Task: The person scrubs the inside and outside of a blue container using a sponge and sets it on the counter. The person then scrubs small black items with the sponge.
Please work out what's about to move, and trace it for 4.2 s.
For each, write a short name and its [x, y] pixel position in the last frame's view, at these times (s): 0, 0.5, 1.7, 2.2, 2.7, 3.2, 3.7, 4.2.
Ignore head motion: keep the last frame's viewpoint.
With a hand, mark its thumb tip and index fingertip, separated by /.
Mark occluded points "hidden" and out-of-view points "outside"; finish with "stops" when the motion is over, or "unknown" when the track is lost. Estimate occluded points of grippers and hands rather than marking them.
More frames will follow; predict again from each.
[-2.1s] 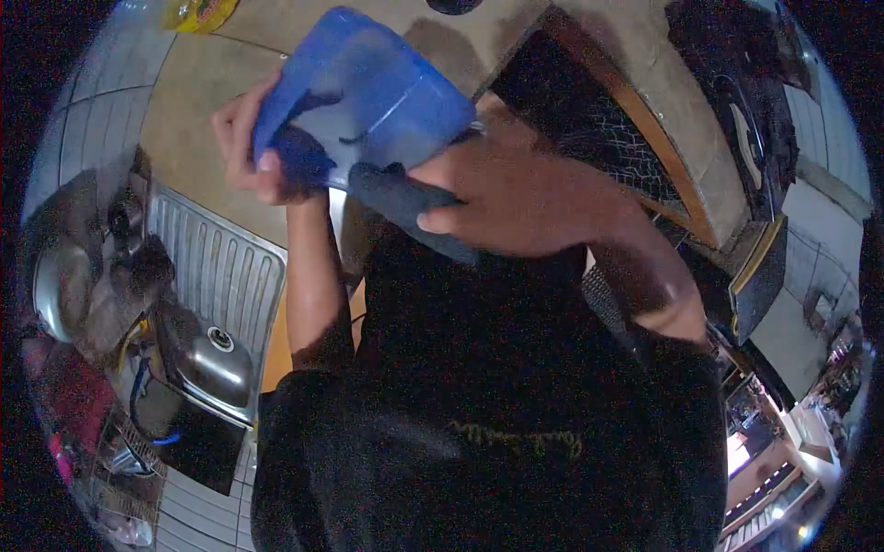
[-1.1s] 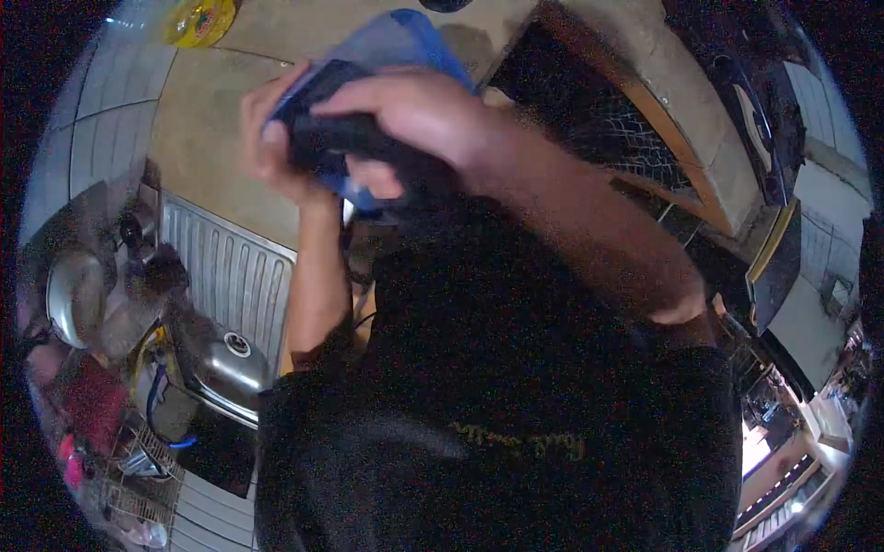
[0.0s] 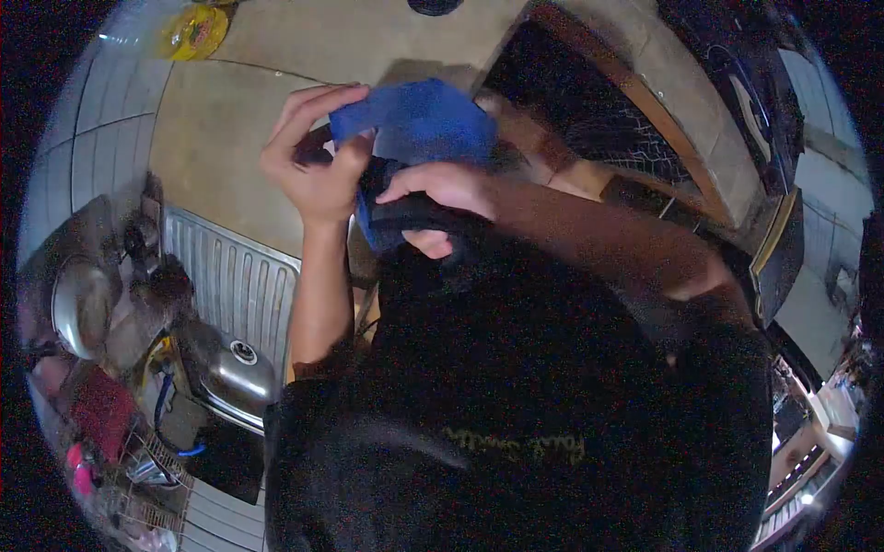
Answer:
blue translucent plastic container: [412, 138] [395, 203] [415, 127] [436, 92] [421, 133] [425, 134] [411, 138] [474, 223]
dark sponge cloth: [428, 224] [447, 203] [554, 116] [455, 190] [513, 209] [450, 253] [513, 197] [513, 186]
left hand: [358, 128]/[354, 85] [381, 150]/[381, 120] [313, 106]/[360, 90] [433, 168]/[404, 91] [411, 210]/[397, 117] [408, 236]/[393, 137] [388, 225]/[385, 139] [451, 304]/[407, 172]
right hand: [380, 196]/[400, 227] [397, 157]/[409, 188] [576, 115]/[561, 96] [435, 141]/[426, 126] [478, 134]/[456, 169] [426, 192]/[411, 165] [529, 200]/[509, 184] [549, 225]/[496, 194]

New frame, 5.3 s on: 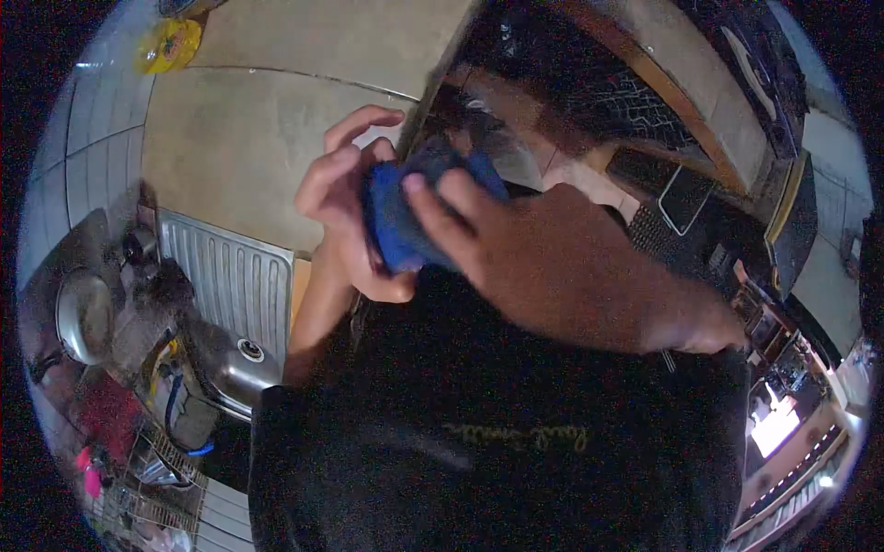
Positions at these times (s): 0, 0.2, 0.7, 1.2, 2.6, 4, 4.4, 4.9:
blue translucent plastic container: [414, 214] [417, 233] [430, 235] [409, 207] [415, 177] [409, 144] [385, 142] [426, 122]
dark sponge cloth: [431, 193] [458, 211] [489, 247] [512, 153] [403, 154] [400, 98] [451, 2] [453, 47]
left hand: [425, 290]/[336, 151] [422, 297]/[306, 180] [433, 301]/[336, 199] [390, 283]/[278, 159] [401, 174]/[267, 141] [428, 172]/[275, 207] [328, 185]/[312, 153] [354, 158]/[355, 130]
right hand: [490, 247]/[431, 200] [525, 250]/[443, 220] [537, 259]/[458, 280] [537, 190]/[514, 140] [471, 133]/[392, 114] [476, 73]/[405, 74] outside [483, 61]/[454, 55]

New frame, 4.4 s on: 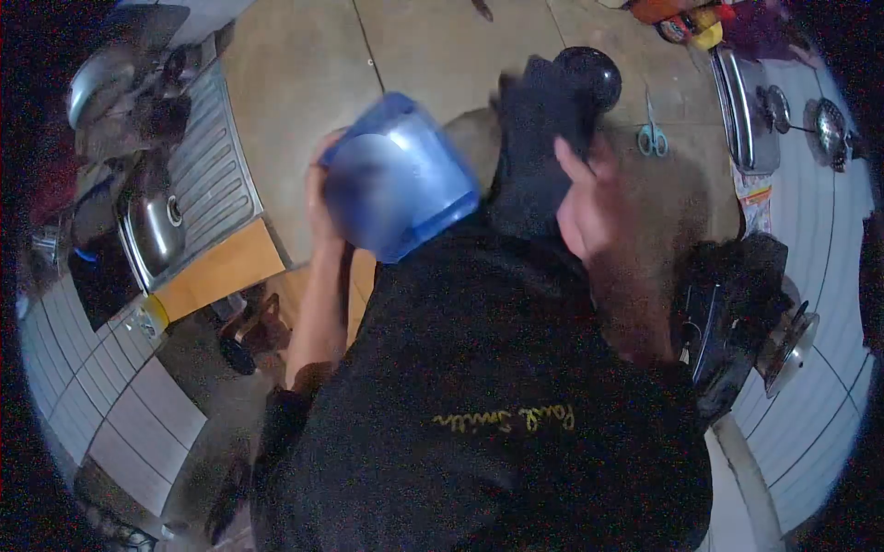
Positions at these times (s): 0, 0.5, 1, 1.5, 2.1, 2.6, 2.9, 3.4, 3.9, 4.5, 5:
blue translucent plastic container: [398, 177] [435, 192] [448, 196] [442, 196] [435, 207] [435, 174] [429, 183] [427, 176] [415, 154] [395, 194] [389, 184]
dark sponge cloth: [539, 145] [508, 166] [563, 165] [462, 225] [451, 146] [426, 206] [424, 150] [447, 256] [573, 101] [434, 140] [426, 110]
left hand: [336, 166]/[352, 130] [369, 167]/[392, 147] [405, 159]/[412, 143] [433, 165]/[436, 147] [403, 138]/[420, 133] [401, 122]/[414, 129] [404, 134]/[423, 130] [376, 152]/[407, 139] [346, 159]/[384, 126] [347, 198]/[380, 176] [325, 188]/[354, 151]
right hand: [558, 142]/[548, 117] [512, 196]/[502, 171] [556, 177]/[558, 152] [475, 237]/[461, 232] [473, 175]/[461, 141] [448, 218]/[440, 207] [448, 178]/[453, 169] [412, 240]/[413, 236] [560, 111]/[558, 96] [436, 163]/[438, 141] [435, 155]/[426, 109]

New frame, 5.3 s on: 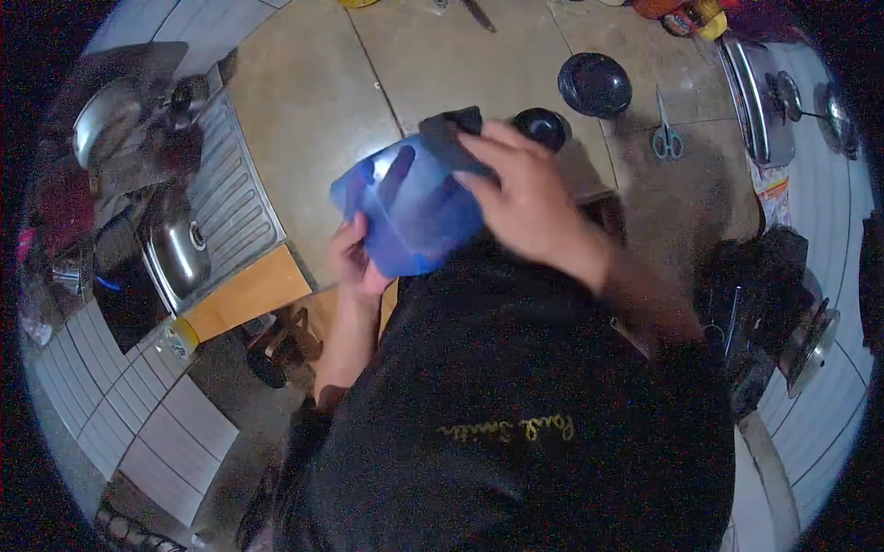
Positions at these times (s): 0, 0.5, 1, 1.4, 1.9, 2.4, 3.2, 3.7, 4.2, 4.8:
blue translucent plastic container: [410, 206] [404, 164] [365, 162] [375, 163] [386, 179] [360, 190] [323, 170] [322, 176] [326, 171] [316, 177]
dark sponge cloth: [453, 142] [497, 133] [494, 144] [371, 233] [422, 123] [435, 133] [364, 219] [406, 190] [488, 161] [498, 145]
left hand: [325, 217]/[370, 174] [319, 193]/[358, 144] [285, 212]/[310, 134] [299, 206]/[322, 150] [373, 234]/[358, 181] [359, 275]/[332, 216] [249, 230]/[280, 170] [246, 243]/[272, 170] [240, 271]/[249, 197] [240, 256]/[254, 190]
right hand: [460, 191]/[445, 150] [487, 158]/[486, 124] [502, 182]/[496, 133] [416, 291]/[376, 222] [431, 154]/[429, 107] [482, 167]/[446, 114] [433, 206]/[386, 169] [469, 174]/[420, 152] [513, 181]/[512, 155] [505, 138]/[499, 105]

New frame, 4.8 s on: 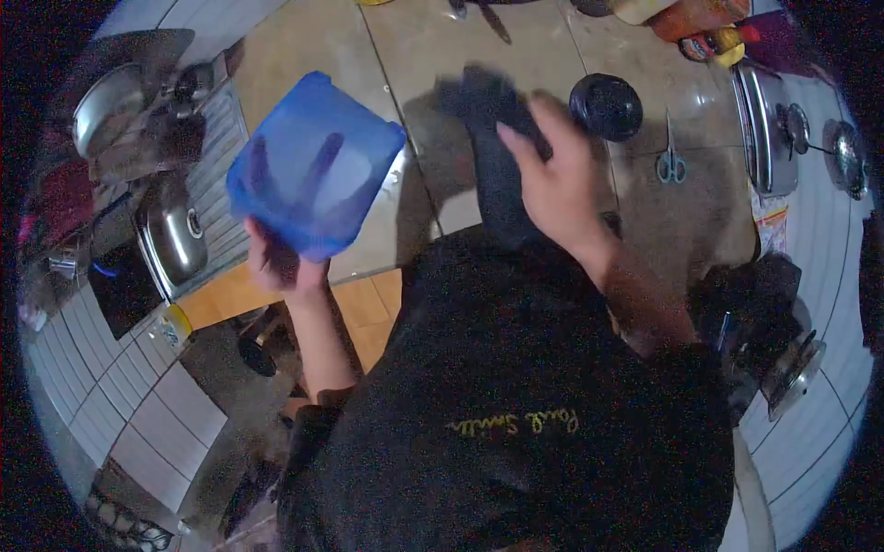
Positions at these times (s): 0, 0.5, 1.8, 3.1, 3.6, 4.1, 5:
blue translucent plastic container: [315, 166] [336, 150] [334, 105] [351, 116] [359, 111] [414, 121] [397, 116]
dark sponge cloth: [497, 145] [514, 104] [374, 137] [403, 174] [449, 149] [428, 190] [447, 202]
left hand: [235, 240]/[253, 175] [249, 194]/[279, 131] [279, 117]/[316, 86] [286, 154]/[314, 106] [286, 151]/[299, 109] [333, 146]/[354, 110] [346, 138]/[380, 120]
right hand: [506, 138]/[502, 105] [511, 59]/[517, 33] [413, 143]/[363, 124] [428, 184]/[398, 171] [460, 129]/[453, 117] [450, 131]/[426, 118] [422, 159]/[418, 158]

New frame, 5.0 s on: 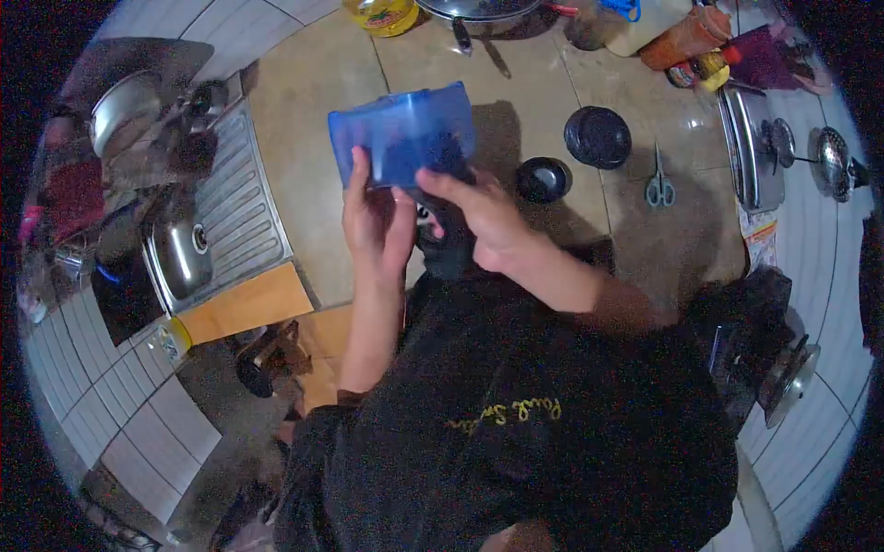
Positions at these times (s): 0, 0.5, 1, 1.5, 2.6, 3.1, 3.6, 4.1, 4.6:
blue translucent plastic container: [402, 135] [380, 115] [412, 169] [389, 160] [449, 175] [464, 183] [462, 175] [459, 175] [460, 184]
dark sponge cloth: [447, 221] [450, 184] [498, 202] [567, 168] [478, 150] [542, 214] [525, 172] [516, 215] [463, 174]
left hand: [352, 155]/[385, 139] [326, 152]/[339, 125] [316, 191]/[338, 163] [413, 201]/[418, 193] [470, 230]/[411, 160] [489, 243]/[452, 202] [483, 235]/[442, 192] [475, 229]/[436, 186] [481, 243]/[445, 202]
right hand: [424, 178]/[420, 177] [478, 140]/[445, 140] [496, 136]/[466, 144] [579, 142]/[573, 132] [496, 163]/[484, 121] [482, 192]/[476, 182] [461, 178]/[464, 170] [458, 189]/[459, 184] [485, 185]/[490, 183]

